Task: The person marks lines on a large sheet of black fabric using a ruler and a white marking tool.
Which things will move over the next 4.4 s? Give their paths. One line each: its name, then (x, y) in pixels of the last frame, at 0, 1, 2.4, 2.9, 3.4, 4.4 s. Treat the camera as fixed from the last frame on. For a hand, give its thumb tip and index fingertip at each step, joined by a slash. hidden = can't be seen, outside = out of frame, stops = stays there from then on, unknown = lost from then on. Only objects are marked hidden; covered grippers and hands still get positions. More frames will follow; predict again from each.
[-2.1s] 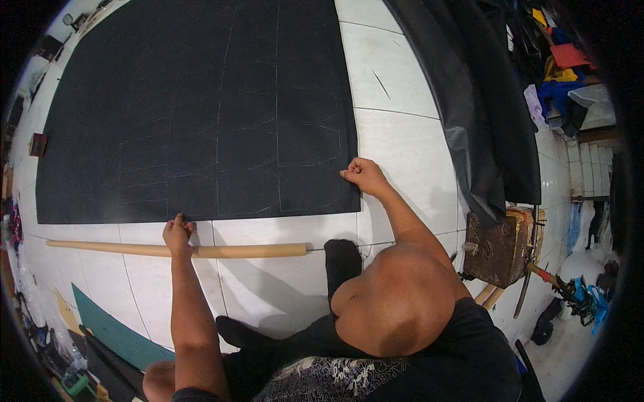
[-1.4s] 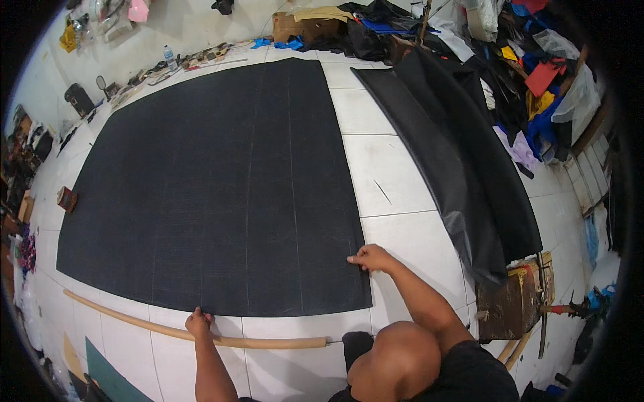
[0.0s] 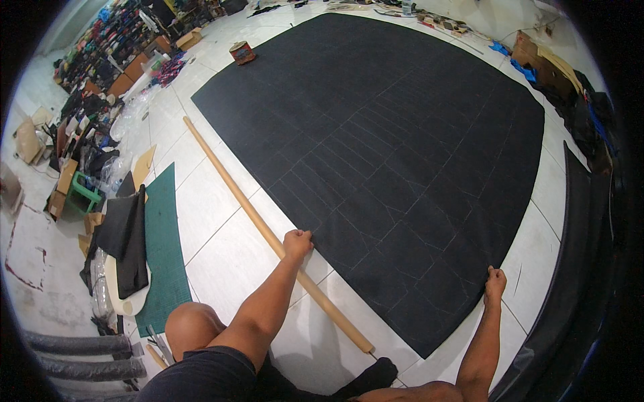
large black fabric sheet: (387, 136) (424, 160) (409, 184) (397, 181) (388, 166) (326, 110)
left hand: (309, 233)/(309, 239) (301, 228)/(297, 234) (306, 227)/(302, 231) (310, 228)/(297, 223) (307, 231)/(285, 213) (345, 261)/(332, 231)
right hand: (490, 267)/(490, 275) (482, 269)/(485, 277) (474, 289)/(477, 293) (476, 286)/(481, 290) (478, 287)/(485, 289) (444, 292)/(464, 279)

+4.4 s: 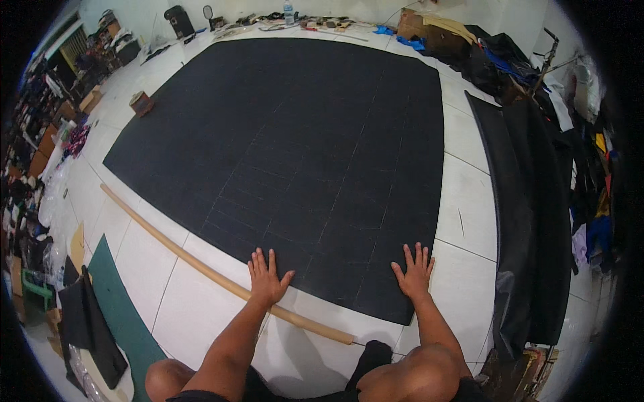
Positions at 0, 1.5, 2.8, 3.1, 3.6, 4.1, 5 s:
long cardboard tube: (196, 264) (186, 250) (165, 242) (166, 244) (167, 219) (197, 187) (193, 187)
left hand: (292, 273)/(270, 251) (243, 273)/(227, 277) (173, 258)/(167, 254) (169, 259)/(164, 256) (172, 262)/(165, 258) stops
right hand: (396, 265)/(410, 247) (404, 262)/(418, 244) (310, 314)/(312, 289) (310, 338)/(310, 303) (311, 305)/(313, 281) (320, 279)/(320, 254) (341, 271)/(340, 247)

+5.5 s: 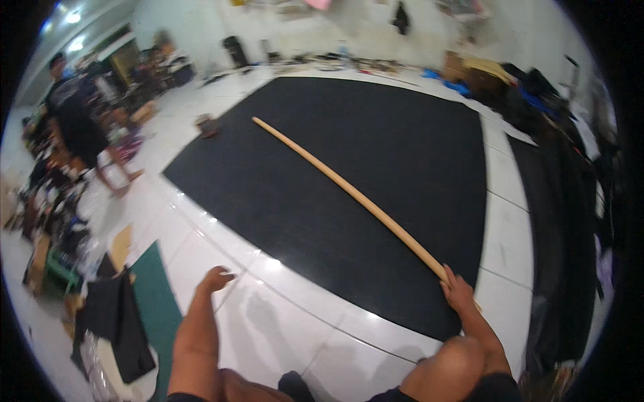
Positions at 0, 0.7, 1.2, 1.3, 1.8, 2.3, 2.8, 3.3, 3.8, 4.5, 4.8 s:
large black fabric sheet: (342, 166) (342, 166) (342, 166) (342, 166) (342, 166) (342, 166) (342, 166) (342, 166) (342, 166) (418, 110) (347, 187)
long cardboard tube: (357, 196) (486, 189) (500, 207) (513, 208) (519, 216) (515, 208) stops
left hand: (236, 277)/(226, 272) (228, 274)/(221, 268) (244, 277)/(236, 272) (253, 276)/(245, 270) (366, 250)/(356, 235) (421, 230)/(406, 213) (416, 245)/(400, 227) (429, 155)/(422, 144) (440, 145)/(430, 135) unknown
right hand: (443, 285)/(448, 266) (493, 282)/(504, 273) (505, 311)/(517, 301) (512, 303)/(523, 294) (509, 312)/(520, 304) (466, 225)/(470, 215) (453, 206)/(459, 199) (448, 207)/(454, 201) (455, 198)/(459, 200) (475, 119)/(480, 121) (470, 126)/(474, 122)

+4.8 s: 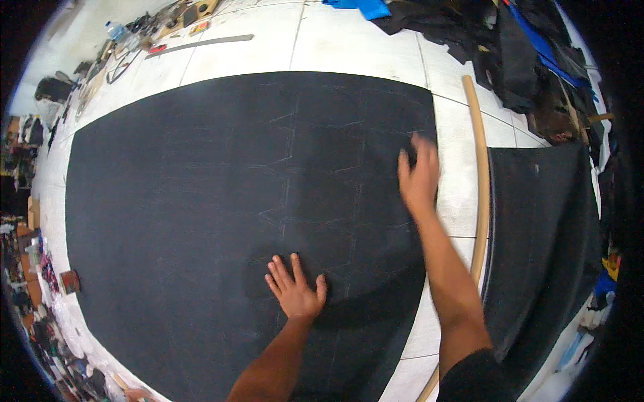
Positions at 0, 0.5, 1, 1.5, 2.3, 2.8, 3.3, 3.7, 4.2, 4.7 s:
large black fabric sheet: (226, 226) (226, 226) (226, 226) (226, 226) (226, 226) outside (240, 400) (233, 391) (226, 386) (191, 288)
long cardboard tube: (483, 211) (483, 211) (483, 211) (483, 211) (483, 211) (483, 211) (483, 211) (483, 211) (483, 211) (455, 369)
left hand: (322, 276)/(295, 256) (327, 266)/(298, 246) (266, 360)/(254, 348) outside outside outside outside outside outside outside
right hand: (409, 162)/(421, 144) (342, 381)/(357, 371) (342, 378)/(358, 370) outside outside outside outside outside outside outside/(423, 401)

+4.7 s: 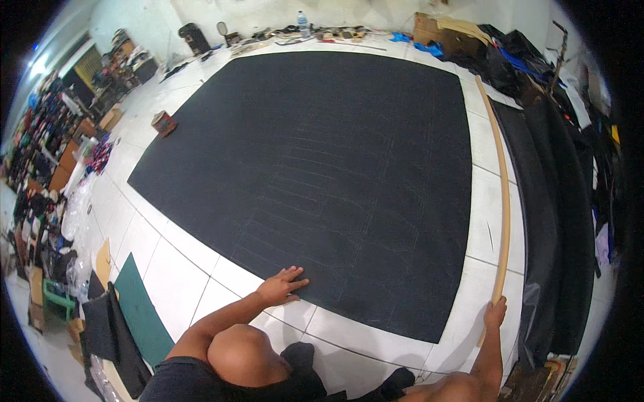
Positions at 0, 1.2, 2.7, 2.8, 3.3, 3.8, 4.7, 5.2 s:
long cardboard tube: (504, 186) (346, 153) (252, 231) (258, 222) (328, 137) (295, 115) (483, 202) (490, 184)
left hand: (291, 301)/(301, 283) (260, 255)/(237, 241) (257, 257)/(238, 244) (248, 251)/(230, 241) (243, 239)/(222, 232) (243, 241)/(222, 233) (228, 236)/(212, 230) (219, 368)/(215, 356)
right hand: (482, 300)/(497, 295) (411, 235)/(417, 222) (381, 286)/(375, 262) (391, 273)/(386, 249) (382, 203)/(385, 188) (331, 156)/(339, 149) (457, 353)/(472, 346) (478, 379)/(480, 370)

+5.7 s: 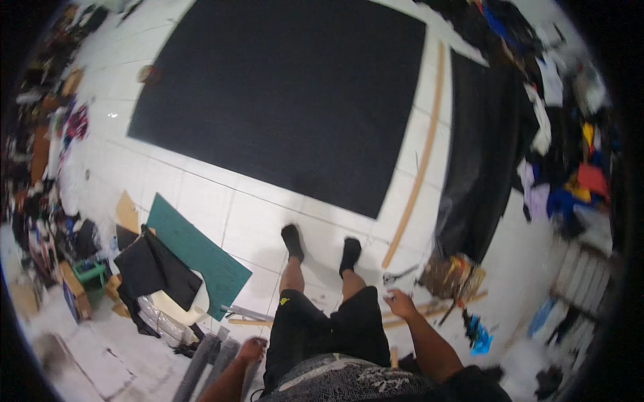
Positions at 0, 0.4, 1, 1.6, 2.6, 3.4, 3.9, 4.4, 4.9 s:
left hand: (261, 342)/(263, 341) (264, 370)/(271, 363) (180, 337)/(190, 331) (111, 259)/(117, 258) (56, 184)/(59, 186) (70, 93)/(71, 95) (86, 53)/(88, 52) (109, 15)/(108, 19) outside
right hand: (383, 300)/(389, 293) (379, 333)/(380, 327) (208, 257)/(216, 256) (103, 171)/(119, 172) (66, 134)/(69, 139) (72, 88)/(78, 90) (88, 58)/(91, 60) (98, 33)/(99, 36) (146, 63)/(147, 66)

